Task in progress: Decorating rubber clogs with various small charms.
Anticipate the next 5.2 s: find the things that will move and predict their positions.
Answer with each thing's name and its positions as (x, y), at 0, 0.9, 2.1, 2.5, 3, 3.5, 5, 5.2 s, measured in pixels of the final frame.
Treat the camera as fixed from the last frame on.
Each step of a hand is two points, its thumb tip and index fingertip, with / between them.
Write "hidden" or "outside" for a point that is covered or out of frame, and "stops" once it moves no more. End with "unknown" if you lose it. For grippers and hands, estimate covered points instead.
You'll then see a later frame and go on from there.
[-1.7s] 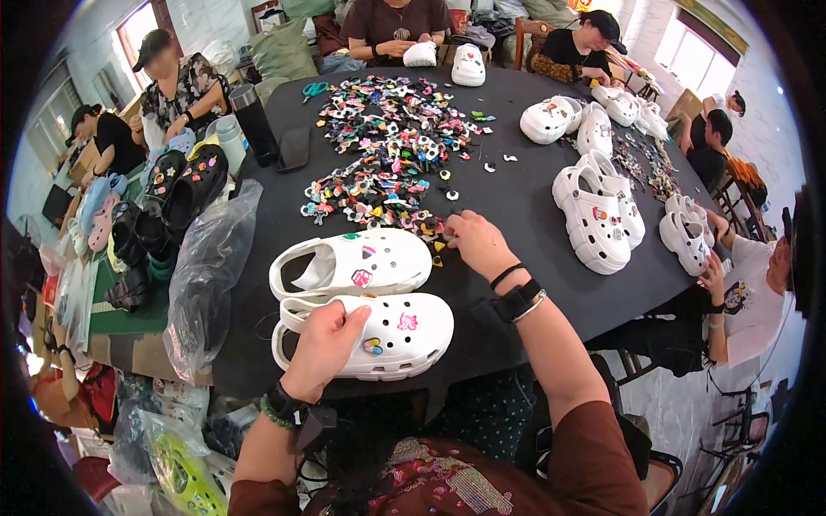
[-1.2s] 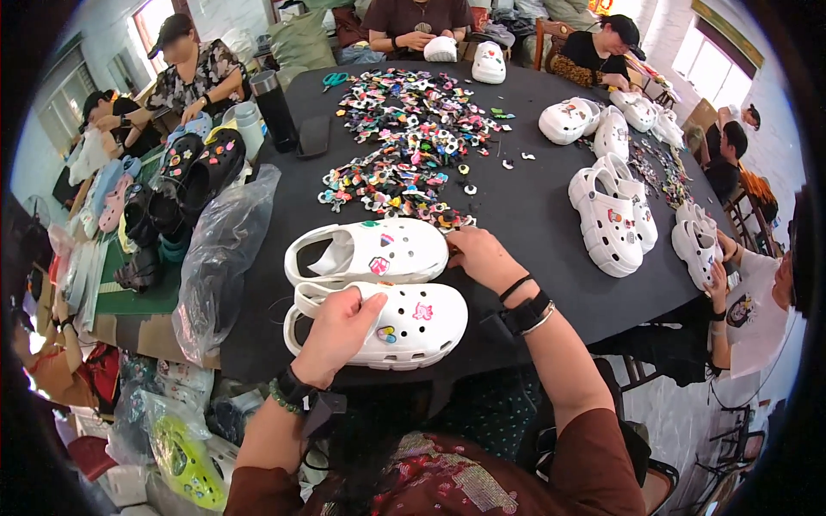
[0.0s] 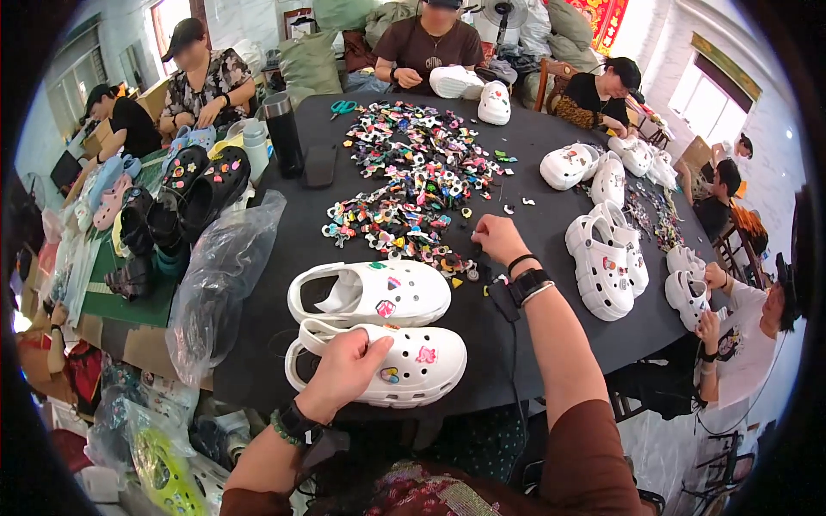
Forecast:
white clog with green dollar charm: (372, 293) (372, 293) (372, 293) (372, 293) (372, 293) (372, 293) (392, 262) (392, 260)
left hand: (390, 339)/(383, 353) (386, 334)/(382, 352) (399, 355)/(393, 362) (395, 351)/(390, 351) (395, 350)/(390, 349) (371, 332)/(367, 348) (387, 261)/(377, 264) (386, 259)/(376, 264)
right hand: (471, 242)/(480, 235) (422, 352)/(420, 343) (407, 350)/(407, 320) (406, 356)/(407, 327) (401, 354)/(406, 327) (420, 346)/(411, 327) (425, 391)/(433, 339) (420, 394)/(433, 338)

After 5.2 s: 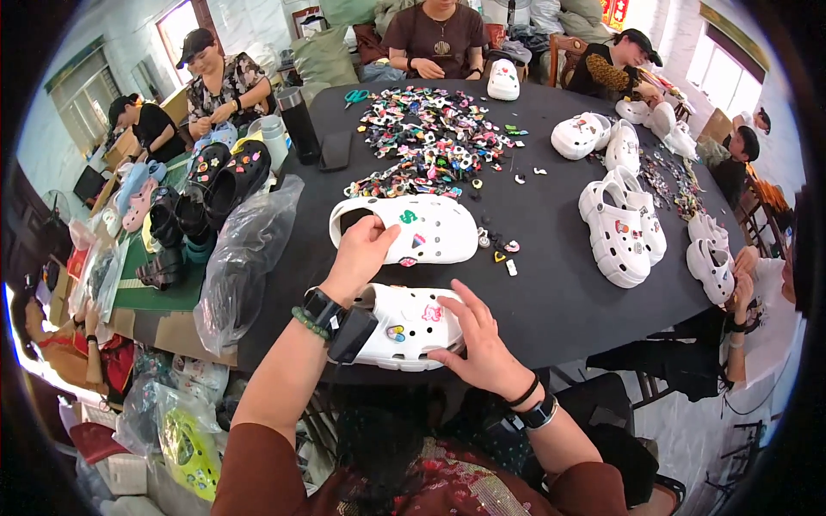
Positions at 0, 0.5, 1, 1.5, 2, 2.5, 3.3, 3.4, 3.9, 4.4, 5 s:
white clog with green dollar charm: (404, 230) (406, 226) (407, 224) (405, 225) (408, 229) (371, 248) stops
left hand: (398, 229)/(389, 235) (369, 265)/(369, 243) (356, 251)/(357, 234) (364, 266)/(360, 245) (412, 220)/(397, 231) (374, 250)/(348, 268) (380, 252)/(358, 267) stops
right hand: (433, 358)/(443, 301) (436, 358)/(457, 298) (436, 358)/(458, 300) (437, 357)/(456, 299) (448, 350)/(456, 299) (483, 257)/(483, 249) (476, 219)/(477, 215) (481, 214)/(482, 209) (459, 215)/(464, 206) (485, 196)/(478, 194) (419, 241)/(416, 230)

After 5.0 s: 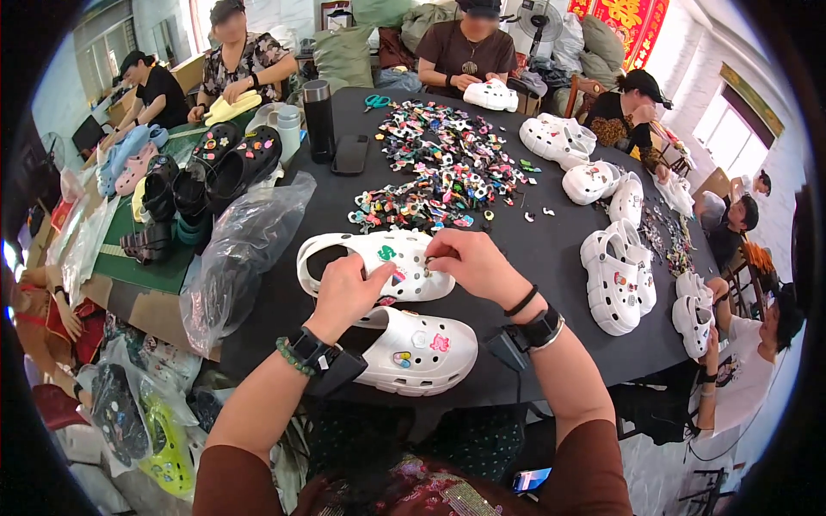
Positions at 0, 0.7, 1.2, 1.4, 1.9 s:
right hand: (432, 267)/(431, 254) (424, 264)/(426, 258) (418, 263)/(417, 223) (422, 271)/(414, 229) (418, 264)/(417, 222)

